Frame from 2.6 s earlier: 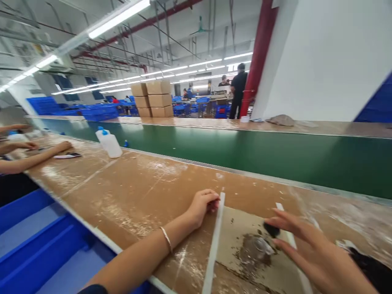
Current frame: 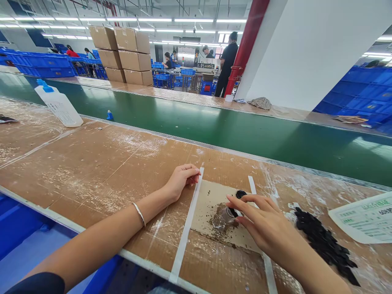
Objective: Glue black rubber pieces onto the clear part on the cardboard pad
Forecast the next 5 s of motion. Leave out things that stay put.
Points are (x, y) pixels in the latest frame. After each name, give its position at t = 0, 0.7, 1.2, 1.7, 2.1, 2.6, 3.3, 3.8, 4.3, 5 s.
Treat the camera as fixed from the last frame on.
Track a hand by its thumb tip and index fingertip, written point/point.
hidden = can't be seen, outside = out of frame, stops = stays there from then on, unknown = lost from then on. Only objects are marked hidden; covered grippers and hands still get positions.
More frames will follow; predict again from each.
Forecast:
small blue plastic part with clear tip: (110, 116) (110, 116) (110, 116) (110, 116) (110, 116) (110, 116) (110, 116) (142, 110) (181, 108) (242, 204)
black rubber piece: (233, 212) (235, 209) (246, 206) (252, 202) (239, 207) (237, 211) (240, 207) hidden hidden (234, 210)
right hand: (243, 213)/(227, 198) (242, 212)/(232, 194) (250, 208)/(247, 186) (257, 205)/(254, 183) (244, 209)/(240, 187) (245, 212)/(233, 191) (247, 208)/(240, 187) unknown

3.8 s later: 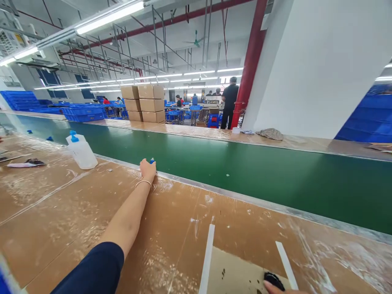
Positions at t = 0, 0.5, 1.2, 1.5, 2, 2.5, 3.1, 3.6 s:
small blue plastic part with clear tip: (152, 162) (183, 194) hidden hidden hidden hidden hidden hidden
left hand: (157, 157)/(154, 155) (181, 176)/(182, 178) outside outside outside outside (215, 264)/(217, 250) (213, 253)/(216, 244)

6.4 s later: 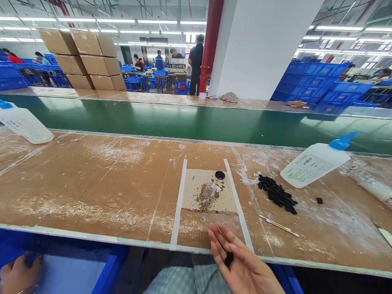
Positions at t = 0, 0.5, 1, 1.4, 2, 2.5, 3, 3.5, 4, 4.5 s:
black rubber piece: (228, 259) (255, 208) (251, 194) (242, 182) (234, 170) (228, 163) (214, 184) (211, 187) (211, 188) (212, 182)
right hand: (230, 242)/(221, 226) (244, 202)/(241, 197) (253, 196)/(245, 183) (235, 151)/(232, 150) (230, 160)/(226, 158) (228, 167)/(222, 160) (218, 188)/(207, 177) (217, 188)/(205, 180) (215, 188)/(204, 180) (217, 185)/(210, 164)

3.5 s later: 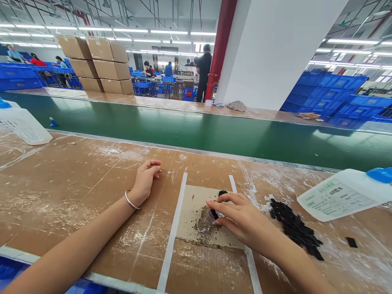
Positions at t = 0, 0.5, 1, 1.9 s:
black rubber piece: (214, 214) (214, 215) (216, 212) (221, 206)
right hand: (221, 216)/(208, 204) (220, 216)/(207, 204) (222, 216)/(215, 188) (225, 211)/(220, 184)

